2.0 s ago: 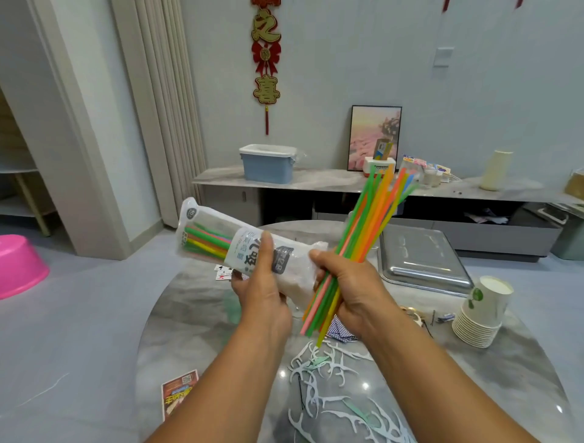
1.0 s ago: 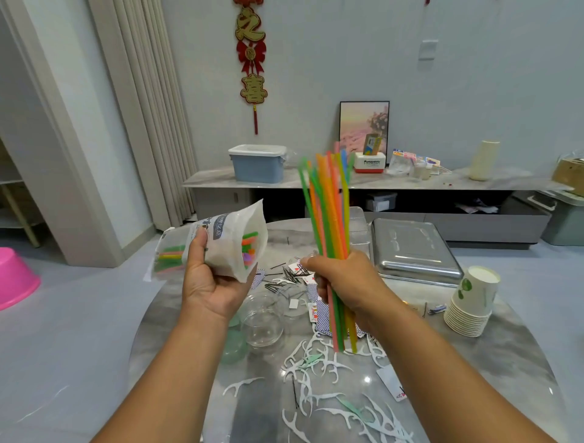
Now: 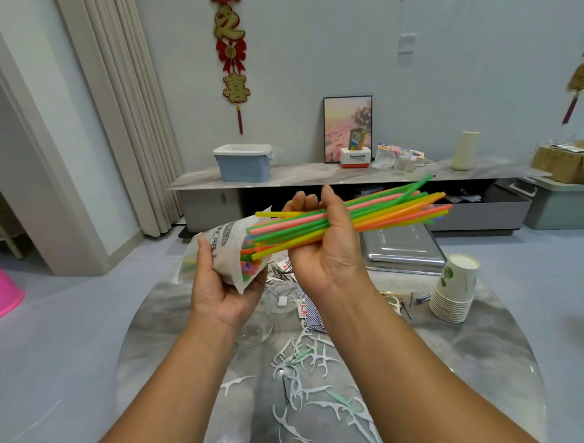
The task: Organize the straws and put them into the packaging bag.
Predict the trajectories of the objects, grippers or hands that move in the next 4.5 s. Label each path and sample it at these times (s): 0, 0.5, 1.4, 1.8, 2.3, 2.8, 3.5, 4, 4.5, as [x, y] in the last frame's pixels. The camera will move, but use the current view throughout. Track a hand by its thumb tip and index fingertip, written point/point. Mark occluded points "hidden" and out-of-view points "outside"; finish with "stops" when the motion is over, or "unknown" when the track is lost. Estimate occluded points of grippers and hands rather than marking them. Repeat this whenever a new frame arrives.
white plastic straw packaging bag: [224, 250] [214, 249] [225, 239] [217, 244] [251, 249] [320, 258] [299, 252] stops
large bunch of colorful straws: [347, 219] [364, 226] [401, 220] [384, 234] [415, 193] [400, 144] [426, 91] [412, 107] [363, 100]
left hand: [209, 229]/[242, 227] [195, 237]/[233, 225] [254, 233]/[264, 221] [258, 234]/[281, 231] [315, 267]/[327, 309] [375, 290]/[280, 187] [335, 253]/[264, 199] [340, 251]/[269, 199] [341, 253]/[275, 210]
right hand: [317, 186]/[312, 197] [328, 196]/[324, 203] [355, 190]/[347, 199] [334, 212]/[331, 212] [351, 185]/[350, 185] [327, 179]/[323, 178] [328, 131]/[324, 127] [316, 141]/[316, 150] [281, 181]/[282, 187]

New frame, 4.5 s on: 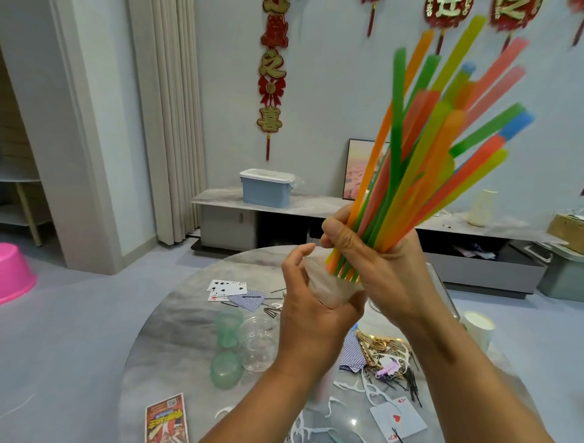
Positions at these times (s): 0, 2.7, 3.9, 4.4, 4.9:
white plastic straw packaging bag: [328, 288] hidden hidden hidden [351, 352]
large bunch of colorful straws: [415, 169] hidden hidden hidden [477, 143]

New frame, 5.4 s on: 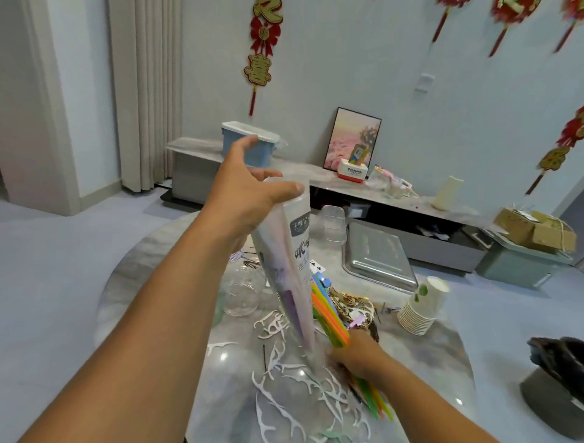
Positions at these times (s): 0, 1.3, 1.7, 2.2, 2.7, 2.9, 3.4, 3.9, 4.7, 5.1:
white plastic straw packaging bag: [287, 260] [309, 281] [311, 266] [321, 263] [313, 285] [310, 285] [306, 287] [308, 281] [300, 270] [320, 188]
large bunch of colorful straws: [345, 343] [393, 147] [397, 78] [353, 52] [318, 140] [325, 143] [322, 161] [340, 169] hidden hidden
left hand: [305, 190]/[260, 137] [353, 290]/[284, 202] [347, 262]/[314, 211] [362, 245]/[316, 194] [350, 238]/[308, 195] [344, 237]/[306, 193] [346, 243]/[311, 200] [343, 242]/[306, 199] [330, 227]/[304, 180] [298, 218]/[264, 185]
right hand: [329, 355]/[342, 356] [348, 135]/[350, 163] [336, 95]/[334, 138] [298, 95]/[312, 137] [286, 162]/[286, 183] [290, 175]/[288, 196] [299, 182]/[288, 178] [319, 173]/[306, 186] [305, 211]/[312, 213] [369, 114]/[383, 146]

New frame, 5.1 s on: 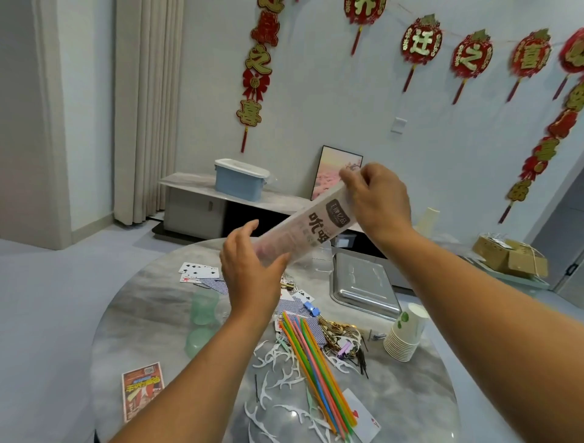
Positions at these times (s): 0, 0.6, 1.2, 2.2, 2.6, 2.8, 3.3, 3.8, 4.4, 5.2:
white plastic straw packaging bag: [306, 227] [234, 247] [219, 259] [214, 258] [204, 261] [202, 259] [197, 258] [211, 253] [220, 252] [217, 249]
small bunch of colorful straws: [318, 373] [318, 373] [319, 371] [325, 287] [333, 274] [339, 273] [342, 270] [351, 271] [351, 283] [351, 280]
left hand: [287, 252]/[257, 224] [232, 229]/[259, 227] [244, 244]/[245, 248] [231, 240]/[236, 245] [227, 247]/[230, 246] [226, 248]/[229, 247] [231, 245]/[233, 246] [244, 251]/[251, 248] [256, 257]/[262, 256] [260, 251]/[266, 257]
right hand: [343, 167]/[356, 192] [301, 253]/[295, 261] [301, 361]/[322, 359] [314, 269]/[319, 279] [325, 268]/[321, 269] [327, 264]/[317, 264] [309, 254]/[307, 260] [311, 253]/[311, 256] [315, 260]/[313, 269] [306, 265]/[305, 270]

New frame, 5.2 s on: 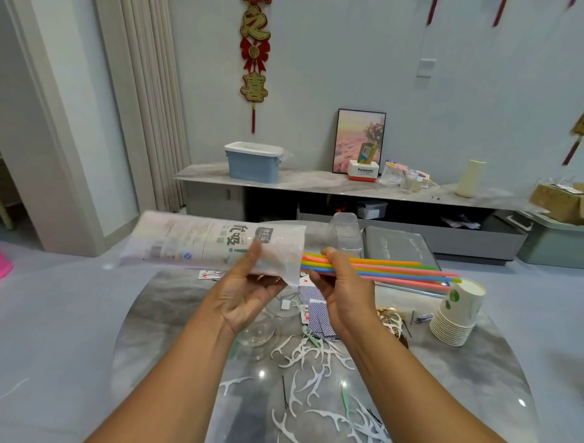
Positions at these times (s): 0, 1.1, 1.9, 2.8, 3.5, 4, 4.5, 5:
white plastic straw packaging bag: [214, 247] [253, 244] [258, 271] [251, 266] [232, 271] [220, 275] [234, 281] [254, 284]
small bunch of colorful straws: [376, 270] [397, 265] [401, 240] [412, 248] [389, 242] [380, 292] [370, 290] [342, 294]
left hand: [262, 243]/[275, 247] [203, 218]/[231, 222] [200, 253]/[204, 253] [194, 266]/[196, 274] unknown
right hand: [322, 251]/[322, 258] [341, 239]/[334, 232] [341, 233]/[330, 225] [361, 227]/[348, 222] [356, 236]/[361, 247] [357, 290]/[371, 300] [350, 287]/[358, 283] [341, 295]/[325, 271]

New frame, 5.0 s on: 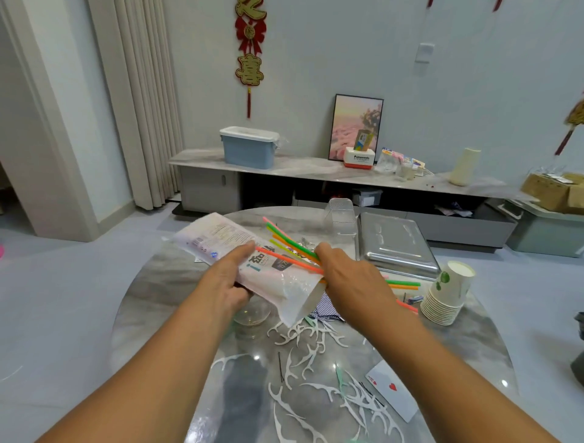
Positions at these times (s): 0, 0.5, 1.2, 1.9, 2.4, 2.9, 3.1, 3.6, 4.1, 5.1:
white plastic straw packaging bag: [251, 263] [197, 261] [182, 261] [248, 251] [236, 252] [232, 247] [226, 244] [217, 244] [205, 242] [242, 244]
small bunch of colorful straws: [338, 271] [320, 278] [372, 347] [372, 347] [372, 347] [352, 316] [354, 299] [324, 334] [330, 245] [342, 268]
left hand: [265, 248]/[258, 247] [231, 252]/[218, 258] [220, 246]/[203, 255] [291, 250]/[270, 252] [275, 242]/[263, 245] [267, 235]/[259, 237] [259, 231]/[254, 233] [252, 229]/[243, 230] [228, 218]/[225, 226] [239, 222]/[252, 228]
right hand: [336, 274]/[321, 251] [328, 296]/[339, 279] [369, 295]/[363, 279] [341, 237]/[343, 234] [345, 286]/[348, 278] [365, 331]/[362, 327] [369, 321]/[364, 309] [316, 344]/[330, 342] [318, 255]/[321, 267] [338, 268]/[342, 262]

